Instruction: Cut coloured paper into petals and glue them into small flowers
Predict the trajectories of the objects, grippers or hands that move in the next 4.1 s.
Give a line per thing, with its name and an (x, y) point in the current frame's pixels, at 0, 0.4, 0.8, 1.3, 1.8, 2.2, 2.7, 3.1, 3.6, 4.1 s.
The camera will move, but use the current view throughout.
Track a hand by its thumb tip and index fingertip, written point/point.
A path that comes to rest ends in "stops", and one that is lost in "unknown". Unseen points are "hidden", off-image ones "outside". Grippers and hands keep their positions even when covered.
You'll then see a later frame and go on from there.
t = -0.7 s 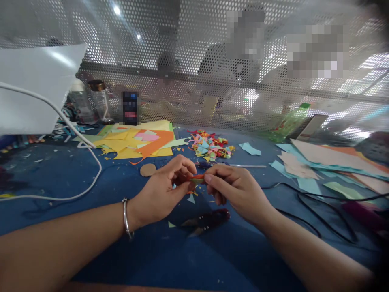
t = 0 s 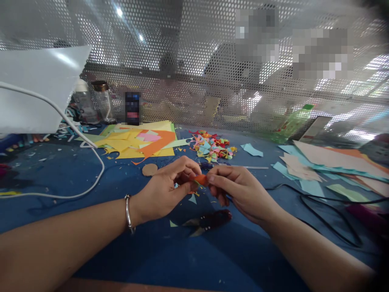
orange paper flower piece: (201, 179) (200, 177) (189, 167) (183, 158) (178, 153) (180, 153) (180, 154) stops
blue hot glue gun: (207, 166) (207, 166) (207, 166) (225, 170) (241, 148) (250, 140) (236, 153) (228, 162) stops
left hand: (195, 185)/(201, 179) (194, 183)/(200, 180) (189, 173)/(187, 166) (182, 165)/(181, 158) (179, 160)/(177, 154) (178, 160)/(177, 153) (178, 162)/(179, 153) (180, 163)/(181, 155) stops
right hand: (205, 176)/(210, 189) (196, 185)/(204, 193) (218, 168)/(224, 174) (228, 180)/(234, 178) (237, 153)/(243, 159) (246, 148)/(243, 154) (224, 167)/(230, 177) (219, 177)/(233, 188) (218, 176)/(221, 181) (218, 177)/(220, 181)

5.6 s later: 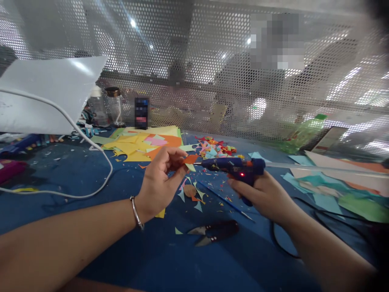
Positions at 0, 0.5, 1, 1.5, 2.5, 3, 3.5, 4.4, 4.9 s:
orange paper flower piece: (190, 161) (191, 168) (198, 180) (198, 186) (201, 186) (204, 181) (203, 185) (204, 182) (207, 181)
blue hot glue gun: (238, 168) (231, 172) (210, 175) stops
left hand: (188, 168)/(184, 158) (191, 175)/(188, 167) (202, 185)/(195, 176) (202, 192)/(195, 179) (204, 188)/(201, 188) (200, 180)/(196, 180) (208, 181)/(203, 179) (205, 177)/(203, 176) (207, 180)/(205, 176)
right hand: (227, 180)/(232, 187) (219, 176)/(234, 190) (217, 178)/(221, 179) (206, 192)/(203, 193) (209, 189)/(205, 193) (214, 185)/(213, 190) (209, 192)/(207, 195) (211, 190)/(208, 189) (215, 185)/(212, 189)

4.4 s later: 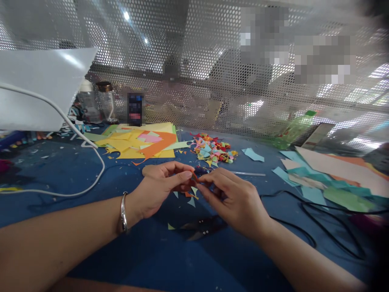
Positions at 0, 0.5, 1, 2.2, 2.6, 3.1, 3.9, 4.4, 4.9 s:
orange paper flower piece: (195, 178) (198, 177) (198, 178) (199, 182) (200, 185) (201, 184) (198, 181) stops
left hand: (196, 173)/(194, 172) (198, 176)/(197, 172) (198, 178)/(197, 173) (202, 185)/(193, 181) (203, 187)/(194, 182) (203, 187)/(196, 183) (199, 178)/(192, 180) (200, 188)/(194, 180) (201, 185)/(194, 180)
right hand: (202, 186)/(199, 185) (206, 181)/(203, 185) (207, 181)/(203, 184) (207, 184)/(202, 184) (209, 186)/(205, 187) (211, 185)/(206, 187) (210, 187)/(206, 192) (207, 189)/(202, 191) (206, 187)/(201, 190)

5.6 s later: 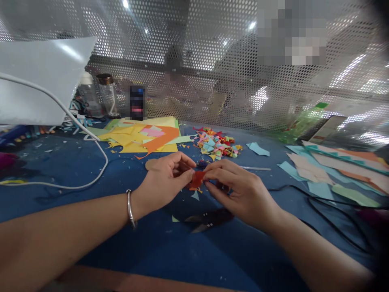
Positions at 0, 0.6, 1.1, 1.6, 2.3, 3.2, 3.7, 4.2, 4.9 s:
orange paper flower piece: (198, 178) (195, 170) (188, 157) (184, 157) (185, 162) stops
blue hot glue gun: (204, 164) (204, 164) (224, 170) (243, 151) (248, 141) (235, 157) (228, 164) stops
left hand: (196, 173)/(194, 169) (193, 171)/(186, 159) (183, 157)/(179, 150) (182, 155)/(175, 149) (184, 161)/(180, 158) stops
right hand: (210, 182)/(203, 184) (216, 173)/(214, 172) (225, 181)/(232, 178) (236, 154)/(242, 157) (249, 151)/(240, 154) unknown

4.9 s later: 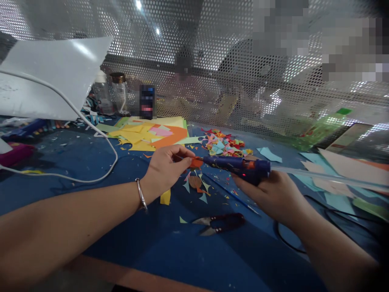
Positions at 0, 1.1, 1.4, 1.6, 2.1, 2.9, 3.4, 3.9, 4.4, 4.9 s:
orange paper flower piece: (196, 163) (201, 166) (202, 166) (207, 169) (213, 177) (215, 180) (213, 193) (213, 193) (212, 195) (216, 193)
blue hot glue gun: (243, 168) (239, 166) (228, 170) stops
brown cardboard disc: (195, 182) (195, 182) (195, 182) (195, 182) (195, 182) (195, 182) (195, 182) (193, 171) hidden hidden
left hand: (193, 160)/(194, 160) (197, 162)/(196, 161) (196, 161)/(197, 161) (201, 165)/(200, 163) (216, 178)/(210, 167) (198, 157)/(196, 158) (196, 189)/(199, 181) (193, 168)/(196, 172) (189, 173)/(186, 170) (194, 179)/(188, 176)
right hand: (233, 175)/(230, 177) (229, 170)/(251, 187) (233, 166)/(245, 178) (220, 174)/(219, 175) (220, 180)/(219, 187) (217, 181)/(221, 191) (218, 192)/(226, 203) (217, 191)/(221, 196) (217, 197)/(221, 202) (219, 196)/(225, 203)

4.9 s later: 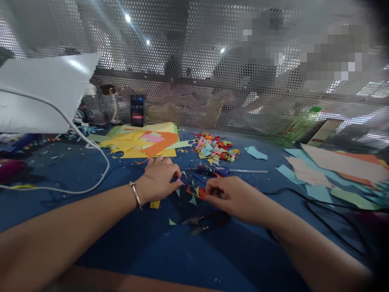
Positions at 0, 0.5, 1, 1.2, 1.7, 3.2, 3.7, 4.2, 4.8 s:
small green paper scraps: hidden hidden hidden (192, 189) (185, 186) (182, 183) (183, 184) (183, 184) hidden
left hand: (182, 183)/(178, 180) (184, 178)/(183, 180) (189, 188)/(192, 193) (186, 186)/(190, 191) (181, 188)/(184, 184) (179, 183)/(180, 177) (180, 184)/(181, 179) (180, 181)/(180, 183) (203, 143)/(206, 141)

